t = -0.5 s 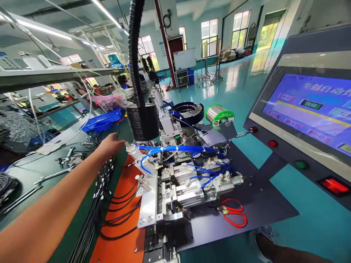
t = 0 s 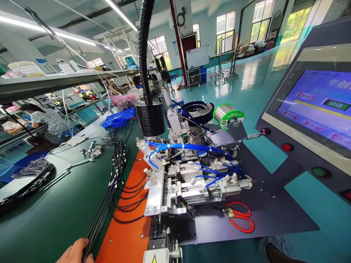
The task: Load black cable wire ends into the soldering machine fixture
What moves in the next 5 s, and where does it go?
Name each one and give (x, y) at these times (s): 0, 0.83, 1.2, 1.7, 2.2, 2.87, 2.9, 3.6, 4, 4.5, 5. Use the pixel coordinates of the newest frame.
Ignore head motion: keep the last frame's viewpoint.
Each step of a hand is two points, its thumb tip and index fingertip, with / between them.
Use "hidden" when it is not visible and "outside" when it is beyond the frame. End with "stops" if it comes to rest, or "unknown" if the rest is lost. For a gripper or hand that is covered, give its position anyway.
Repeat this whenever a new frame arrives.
black cable with stripped wire ends: hidden outside outside (99, 229) (120, 221) (116, 225) stops
right hand: (226, 246)/(216, 253) outside outside outside (178, 260)/(189, 238) (170, 252)/(171, 235) (170, 252)/(169, 235) (166, 257)/(167, 248) (167, 236)/(174, 231) (162, 242)/(167, 237) (166, 237)/(173, 233)

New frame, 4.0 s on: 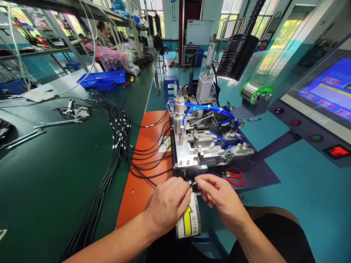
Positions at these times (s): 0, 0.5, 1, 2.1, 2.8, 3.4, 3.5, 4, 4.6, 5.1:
black cable with stripped wire ends: (144, 176) (143, 177) (144, 177) (144, 179) (140, 182) stops
left hand: (188, 193)/(184, 196) (189, 193)/(184, 197) (189, 193)/(185, 196) (188, 192)/(185, 194) (174, 187)/(186, 184) (175, 185)/(185, 183) (175, 186)/(185, 183) (175, 188)/(186, 182) (179, 188)/(186, 182) (180, 189)/(186, 183)

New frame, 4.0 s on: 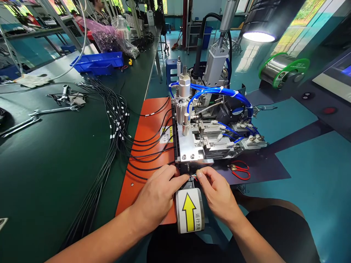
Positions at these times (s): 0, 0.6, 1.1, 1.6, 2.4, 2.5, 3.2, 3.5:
right hand: (199, 172)/(197, 180) (199, 173)/(196, 181) (198, 173)/(196, 178) (197, 172)/(197, 181) (196, 180)/(197, 189) (198, 179)/(198, 186) (197, 173)/(197, 180) (197, 173)/(197, 181)

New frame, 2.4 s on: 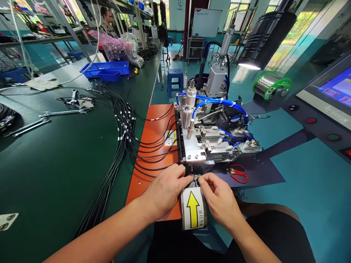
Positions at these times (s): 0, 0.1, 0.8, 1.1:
right hand: (199, 178)/(200, 187) (201, 178)/(201, 185) (200, 171)/(199, 180) (200, 171)/(199, 180)

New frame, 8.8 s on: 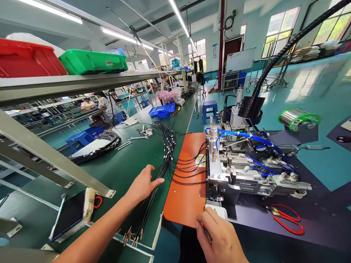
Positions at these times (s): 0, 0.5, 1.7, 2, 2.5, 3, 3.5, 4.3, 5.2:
black cable with stripped wire ends: hidden (152, 186) (186, 173) (185, 175) stops
left hand: (160, 179)/(154, 172) (163, 173)/(162, 175) (221, 208)/(223, 206) (217, 206)/(218, 206) (214, 199)/(217, 202) (215, 199)/(216, 204) stops
right hand: (203, 223)/(201, 228) (178, 208)/(173, 214) (233, 213)/(235, 203) (238, 214)/(237, 204) (234, 209)/(232, 198) (231, 206)/(227, 197) (228, 201)/(226, 200) (231, 196)/(229, 204) (226, 193)/(226, 204)

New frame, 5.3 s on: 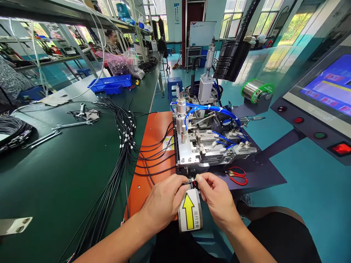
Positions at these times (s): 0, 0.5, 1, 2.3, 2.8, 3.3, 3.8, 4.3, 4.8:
left hand: (186, 188)/(188, 186) (179, 185)/(186, 182) (179, 184)/(185, 182) (177, 185)/(185, 181) (178, 185)/(186, 181) (178, 186)/(185, 181) (177, 183)/(185, 180) (178, 184)/(184, 183) (176, 182)/(180, 184)
right hand: (198, 176)/(197, 185) (195, 175)/(194, 182) (195, 175)/(194, 183) (194, 181)/(195, 187) (197, 178)/(197, 183) (197, 177)/(194, 178) (196, 175)/(196, 182) stops

